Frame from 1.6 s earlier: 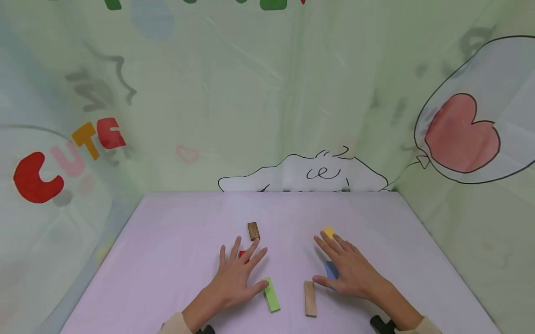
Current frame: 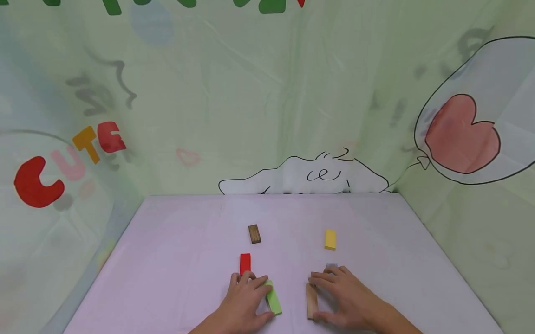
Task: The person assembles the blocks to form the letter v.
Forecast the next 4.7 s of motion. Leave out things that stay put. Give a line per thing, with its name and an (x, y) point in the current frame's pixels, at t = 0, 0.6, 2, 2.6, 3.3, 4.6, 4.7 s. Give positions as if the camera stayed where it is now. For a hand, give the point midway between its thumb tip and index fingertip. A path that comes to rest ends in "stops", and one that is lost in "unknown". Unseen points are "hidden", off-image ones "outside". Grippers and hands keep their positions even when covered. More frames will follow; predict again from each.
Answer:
green block: (273, 298) (273, 297) (268, 298) (269, 288) (271, 280) (276, 273) (276, 273)
light wooden block: (312, 302) (312, 302) (310, 301) (306, 289) (306, 279) (299, 273) (298, 273)
left hand: (287, 303) (287, 301) (283, 298) (284, 288) (284, 281) (289, 274) (290, 274)
right hand: (321, 297) (323, 304) (319, 301) (315, 288) (315, 279) (309, 273) (309, 273)

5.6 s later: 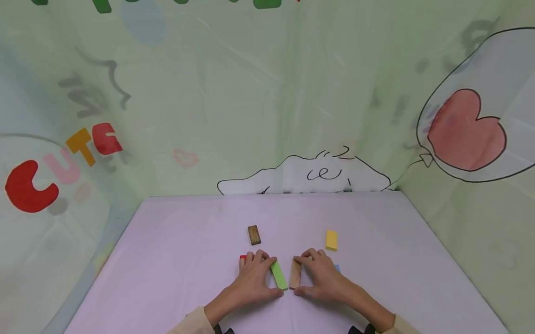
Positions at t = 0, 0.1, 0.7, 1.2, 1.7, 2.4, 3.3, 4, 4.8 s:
left hand: (293, 275) (293, 275) (293, 275) (294, 275) (294, 274) (297, 272) (299, 290) (305, 308) (308, 315)
right hand: (306, 275) (306, 275) (305, 276) (305, 276) (304, 275) (306, 265) (324, 247) (338, 240) (342, 241)

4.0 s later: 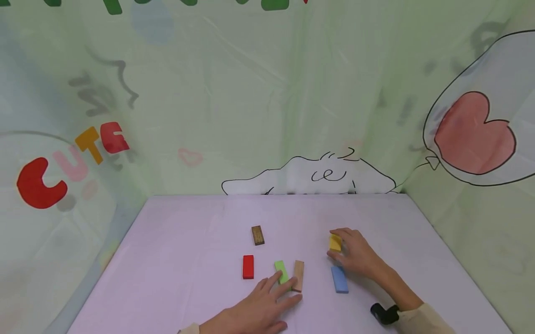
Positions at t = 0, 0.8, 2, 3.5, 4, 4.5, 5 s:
yellow block: (335, 242) (335, 241) (335, 240) (332, 239) (328, 240) (322, 241) (319, 243)
left hand: (308, 309) (311, 316) (309, 325) stops
right hand: (341, 242) (346, 243) (348, 243) (343, 241) (338, 241) (332, 242) (328, 244)

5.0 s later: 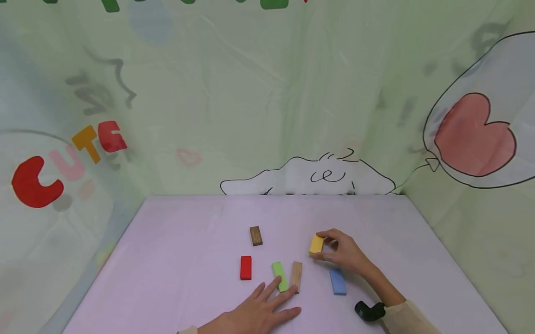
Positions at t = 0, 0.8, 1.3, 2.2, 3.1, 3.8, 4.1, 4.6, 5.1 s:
yellow block: (317, 245) (312, 246) (308, 246) (302, 249) (300, 251) stops
right hand: (326, 245) (322, 247) (318, 247) (312, 251) (310, 252) (309, 252) (310, 253) (309, 252) (318, 248)

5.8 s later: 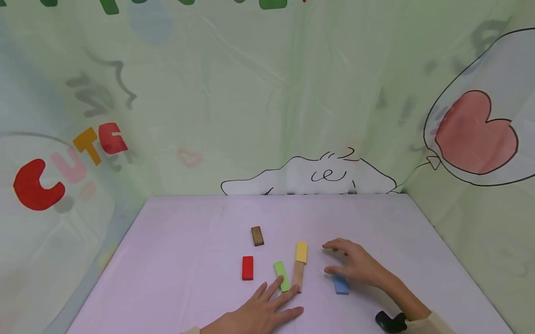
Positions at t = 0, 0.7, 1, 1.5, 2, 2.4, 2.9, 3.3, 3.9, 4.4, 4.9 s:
blue block: (341, 284) (341, 284) (341, 284) (339, 281) (339, 280) (339, 278) (336, 272) (331, 267) (325, 259) (320, 252) (318, 245)
right hand: (335, 258) (348, 276) (350, 279) (351, 282) (350, 282) (349, 278) (346, 272) (342, 267) (336, 258) (331, 251) (329, 244)

